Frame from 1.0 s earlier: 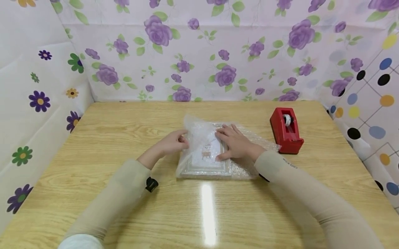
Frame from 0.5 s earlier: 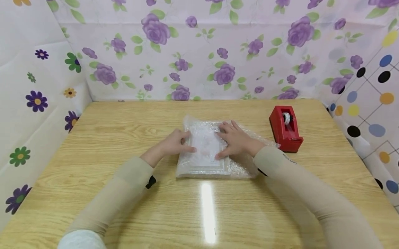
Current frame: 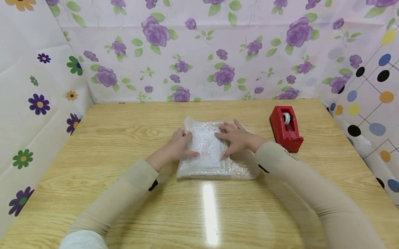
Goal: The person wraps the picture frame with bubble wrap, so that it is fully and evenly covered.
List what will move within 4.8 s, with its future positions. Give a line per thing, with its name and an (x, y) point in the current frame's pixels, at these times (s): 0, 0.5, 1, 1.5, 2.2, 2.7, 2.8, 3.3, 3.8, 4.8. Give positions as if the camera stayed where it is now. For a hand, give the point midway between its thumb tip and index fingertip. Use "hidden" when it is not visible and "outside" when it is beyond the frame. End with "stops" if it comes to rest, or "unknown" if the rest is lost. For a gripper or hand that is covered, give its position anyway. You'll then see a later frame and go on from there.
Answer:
bubble wrap sheet: (218, 150) (219, 150) (220, 150) (224, 149) (225, 149) (225, 149) (226, 149) (228, 148) (222, 149) (216, 151)
left hand: (194, 144) (197, 143) (200, 145) (203, 149) stops
right hand: (215, 145) (215, 145) (216, 145) (233, 142) (267, 152) (261, 149) (261, 148) (263, 140) (247, 137) (220, 145)

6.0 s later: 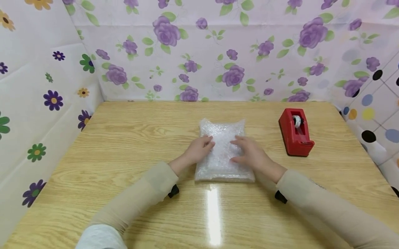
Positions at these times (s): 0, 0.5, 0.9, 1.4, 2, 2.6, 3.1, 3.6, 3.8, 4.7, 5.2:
white picture frame: (223, 152) (220, 150) (221, 149) (222, 150) (223, 152) (224, 154) (224, 151) (222, 145) (222, 144) (213, 143) (215, 143)
bubble wrap sheet: (224, 151) (223, 152) (223, 152) (223, 152) (223, 153) (222, 155) (223, 151) (222, 147) stops
left hand: (210, 139) (210, 145) (207, 148) (209, 148) (209, 140) (209, 140) (215, 154) (219, 165) (216, 162) (216, 159) unknown
right hand: (228, 149) (230, 143) (228, 144) (224, 150) (224, 152) (223, 155) (220, 151) (220, 147) (220, 146) (247, 134) (298, 130)

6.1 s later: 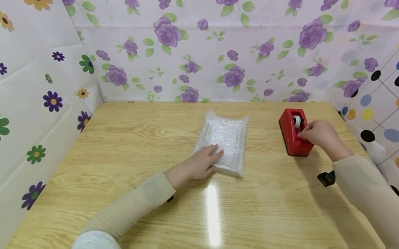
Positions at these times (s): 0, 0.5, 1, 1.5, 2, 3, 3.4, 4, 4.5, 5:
strip of clear tape: hidden (301, 131) (306, 137) (307, 155) (307, 153) (308, 150) (308, 151) (296, 156) (284, 150) (264, 136)
right hand: (297, 137) (294, 132) (303, 141) (300, 153) unknown

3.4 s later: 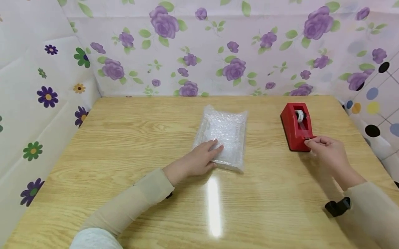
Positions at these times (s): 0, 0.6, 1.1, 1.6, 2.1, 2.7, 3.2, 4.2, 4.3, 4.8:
white picture frame: hidden hidden hidden (223, 140) (224, 143) (224, 147) stops
bubble wrap sheet: hidden hidden hidden (223, 139) (224, 142) (224, 146) stops
strip of clear tape: (310, 147) (299, 153) (286, 146) (265, 132) (253, 136) (237, 136) (230, 139) (206, 132) stops
right hand: (299, 142) (291, 150) (279, 146) (257, 136) (250, 139) (235, 138) (228, 138) (204, 131) stops

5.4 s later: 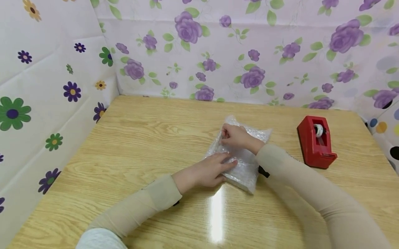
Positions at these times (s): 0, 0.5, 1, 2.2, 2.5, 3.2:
right hand: (219, 139) (227, 143) (223, 143) (215, 148) (225, 143) (249, 143)

